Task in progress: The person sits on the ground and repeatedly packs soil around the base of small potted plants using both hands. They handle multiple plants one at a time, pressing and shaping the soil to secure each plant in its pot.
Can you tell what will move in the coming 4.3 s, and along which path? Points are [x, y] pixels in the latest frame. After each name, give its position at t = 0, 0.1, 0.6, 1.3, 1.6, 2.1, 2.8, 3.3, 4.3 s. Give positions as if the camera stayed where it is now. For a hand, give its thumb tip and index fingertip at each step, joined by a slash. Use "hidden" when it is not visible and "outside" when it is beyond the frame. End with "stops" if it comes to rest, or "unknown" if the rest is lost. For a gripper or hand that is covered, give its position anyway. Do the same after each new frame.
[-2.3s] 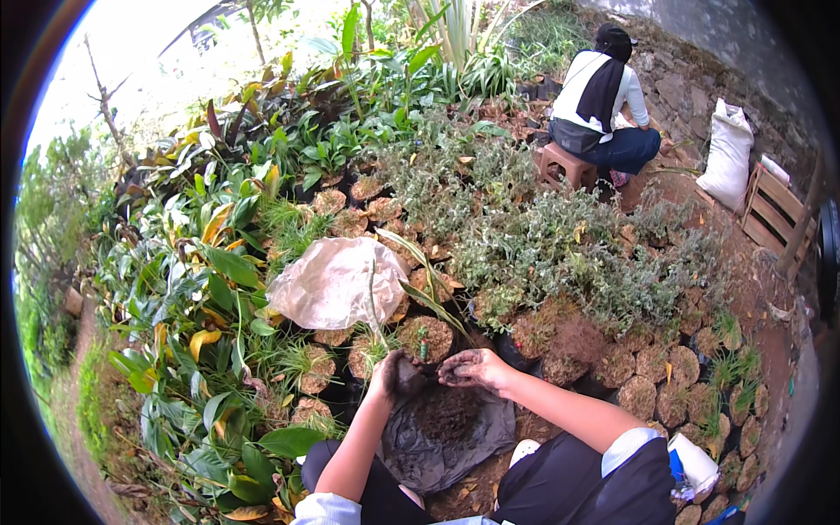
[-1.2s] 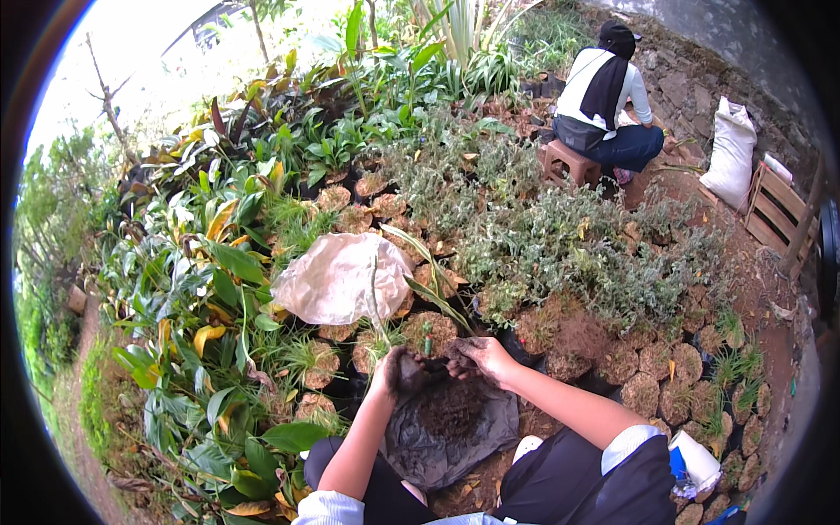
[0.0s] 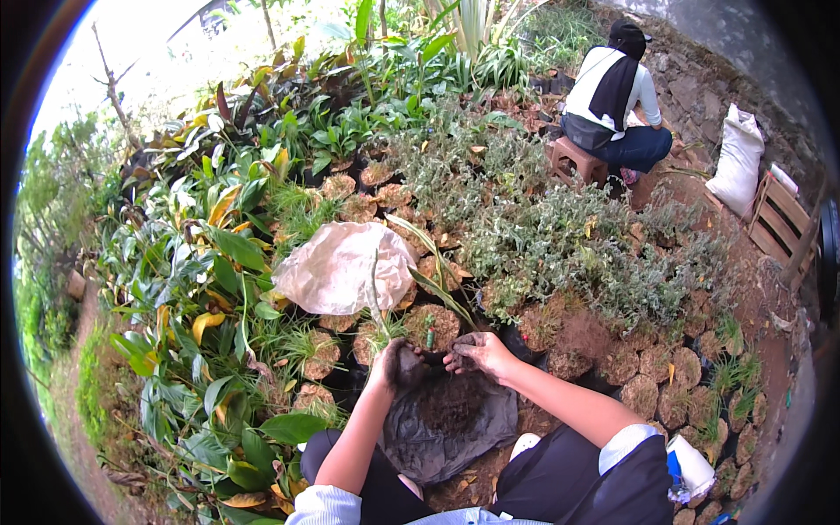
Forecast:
snake plant cutting with soil ball: [409, 366] [411, 367] [412, 366] [412, 367] [411, 366] [413, 366] [428, 362] [422, 374] [410, 373]
handful of dark soil: [465, 356] [464, 357] [463, 359] [459, 363] [459, 361] [459, 358] [470, 342] [479, 344] [501, 367]
left hand: [402, 340]/[408, 345] [402, 340]/[409, 344] [402, 340]/[409, 344] [403, 340]/[409, 344] [402, 340]/[408, 344] [402, 340]/[409, 343] [418, 337]/[427, 340] [408, 344]/[421, 349] [407, 326]/[418, 335]
right hand: [455, 344]/[452, 347] [460, 342]/[452, 346] [459, 342]/[448, 348] [449, 353]/[444, 356] [457, 343]/[447, 348] [456, 345]/[451, 346] [467, 329]/[463, 329] [469, 329]/[464, 329] [502, 369]/[489, 361]

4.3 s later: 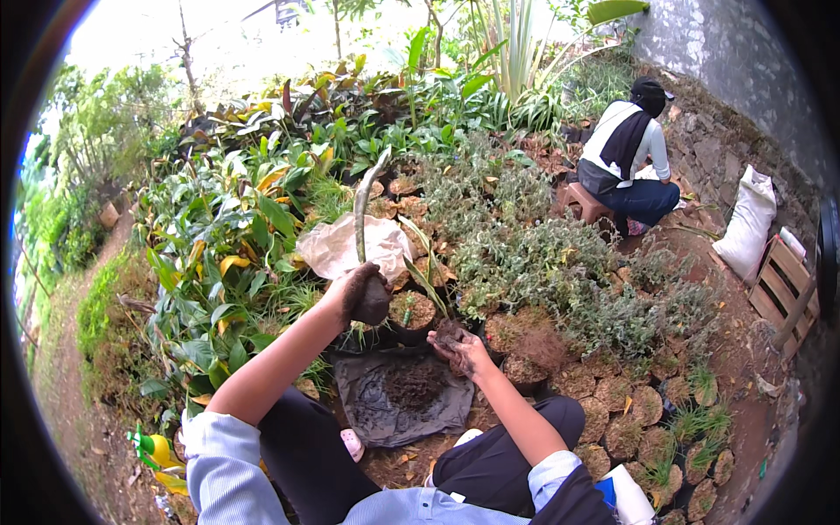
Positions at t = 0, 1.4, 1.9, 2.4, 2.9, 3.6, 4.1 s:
snake plant cutting with soil ball: [370, 301] [339, 321] [341, 320] [343, 320] [342, 318] [341, 320] [383, 314]
handful of dark soil: [449, 335] [432, 328] [427, 329] [432, 326] [432, 327] [431, 332] [458, 320]
left hand: [376, 265]/[382, 275] [343, 292]/[345, 300] [343, 293]/[350, 302] [347, 292]/[349, 300] [347, 290]/[353, 299] [345, 289]/[350, 298] [390, 285]/[393, 293]
right hand: [448, 336]/[440, 328] [425, 332]/[423, 325] [420, 330]/[417, 325] [425, 321]/[422, 320] [425, 321]/[421, 320] [427, 319]/[422, 322] [454, 305]/[451, 302]

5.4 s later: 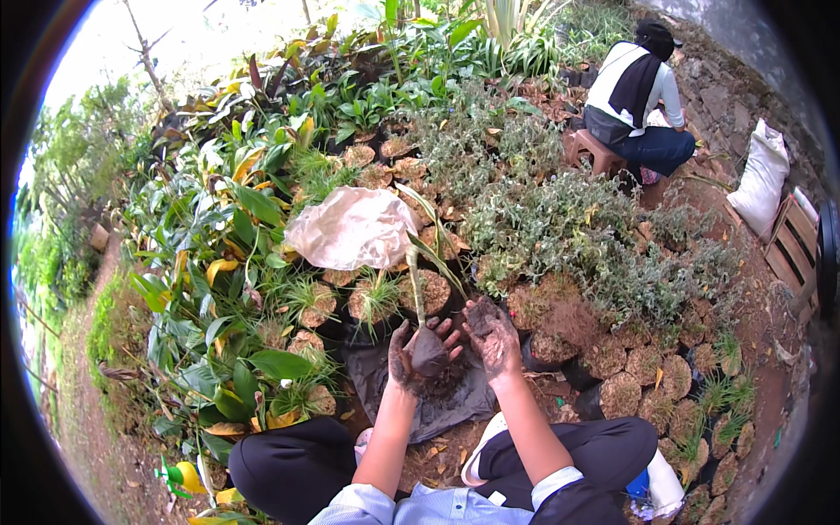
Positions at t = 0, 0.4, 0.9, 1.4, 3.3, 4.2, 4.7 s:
snake plant cutting with soil ball: [427, 350] [428, 353] [438, 359] [442, 358] [453, 367] [458, 370] [446, 366]
handful of dark soil: [482, 319] [477, 325] [458, 340] hidden hidden hidden hidden
left hand: [405, 320]/[437, 318] [407, 322]/[438, 316] [431, 342]/[448, 339] [431, 330]/[450, 326] [439, 323]/[468, 324] [434, 341]/[454, 349] [431, 338]/[446, 349]
right hand: [494, 318]/[484, 300] [490, 328]/[481, 306] [473, 338]/[454, 325] [478, 335]/[463, 328] [524, 310]/[491, 295] [495, 346]/[486, 319] [439, 366]/[459, 312]

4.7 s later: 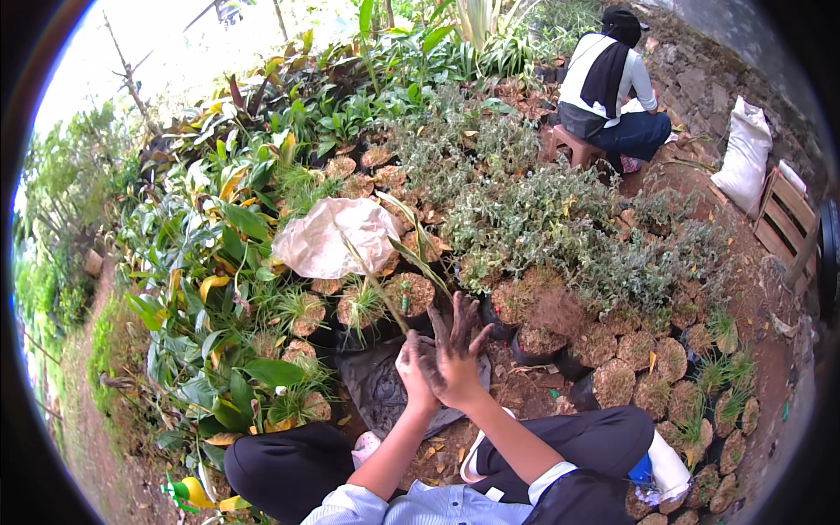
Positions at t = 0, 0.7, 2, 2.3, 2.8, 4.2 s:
snake plant cutting with soil ball: [428, 361] [422, 371] [438, 369] [437, 360] [442, 367] [403, 359]
left hand: [413, 336]/[429, 346] [393, 368]/[407, 337] [408, 342]/[438, 329] [399, 334]/[436, 330] [415, 340]/[440, 345] [375, 335]/[406, 327]
right hand: [418, 360]/[436, 308] [409, 390]/[411, 326] [458, 327]/[438, 315] [457, 334]/[443, 309] [459, 330]/[458, 307] [394, 372]/[405, 340]

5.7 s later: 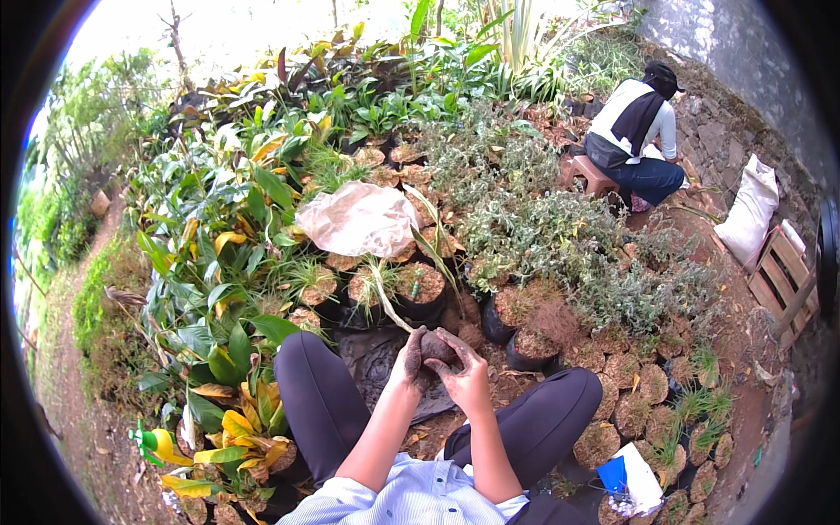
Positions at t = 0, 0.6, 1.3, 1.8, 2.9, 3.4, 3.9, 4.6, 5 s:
snake plant cutting with soil ball: [437, 349] [436, 349] [441, 348] [445, 347] [445, 343] [451, 334] [444, 329] [450, 328] [448, 334]
left hand: [421, 328]/[438, 333] [421, 329]/[436, 330] [436, 330]/[444, 331] [440, 328]/[448, 327] [442, 313]/[449, 318] [433, 304]/[452, 306] [428, 305]/[445, 302] [434, 293]/[448, 292] [442, 302]/[444, 307]
right hand: [430, 360]/[442, 336] [430, 362]/[442, 334] [440, 358]/[449, 331] [441, 353]/[449, 327] [476, 297]/[446, 299] [483, 297]/[454, 298] [467, 300]/[459, 286] [474, 306]/[466, 284] [427, 346]/[441, 322]

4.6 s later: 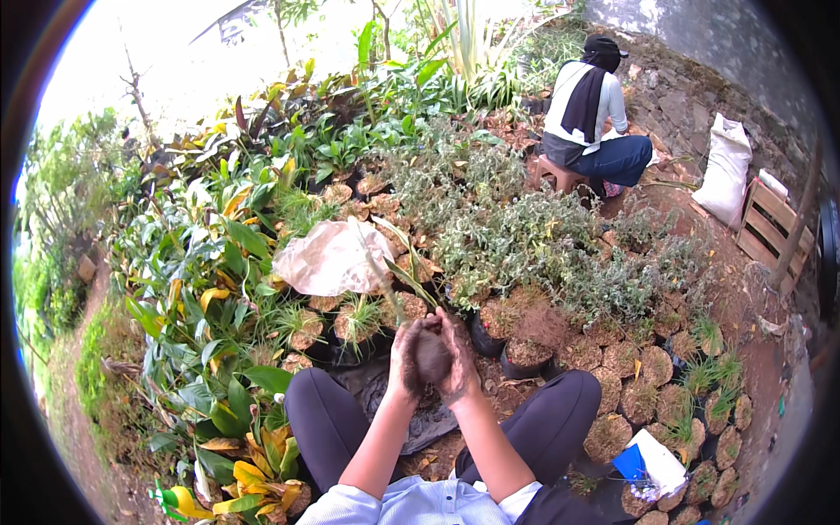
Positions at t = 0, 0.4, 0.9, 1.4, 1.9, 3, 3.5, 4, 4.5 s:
snake plant cutting with soil ball: [430, 356] [431, 362] [416, 353] [417, 355] [412, 347] [404, 352] [372, 348] [365, 346] [363, 348]
left hand: [409, 324]/[423, 321] [421, 330]/[424, 336] [399, 327]/[411, 322] [401, 322]/[427, 324] [402, 318]/[426, 316] [391, 323]/[404, 320] [364, 328]/[375, 331] [359, 330]/[368, 333] [357, 330]/[365, 335]
right hand: [449, 331]/[440, 310] [410, 376]/[419, 352] [394, 370]/[399, 350] [411, 353]/[418, 339] [414, 343]/[415, 333] [389, 358]/[388, 343] [424, 350]/[430, 354] [431, 370]/[431, 365] [409, 386]/[409, 373]

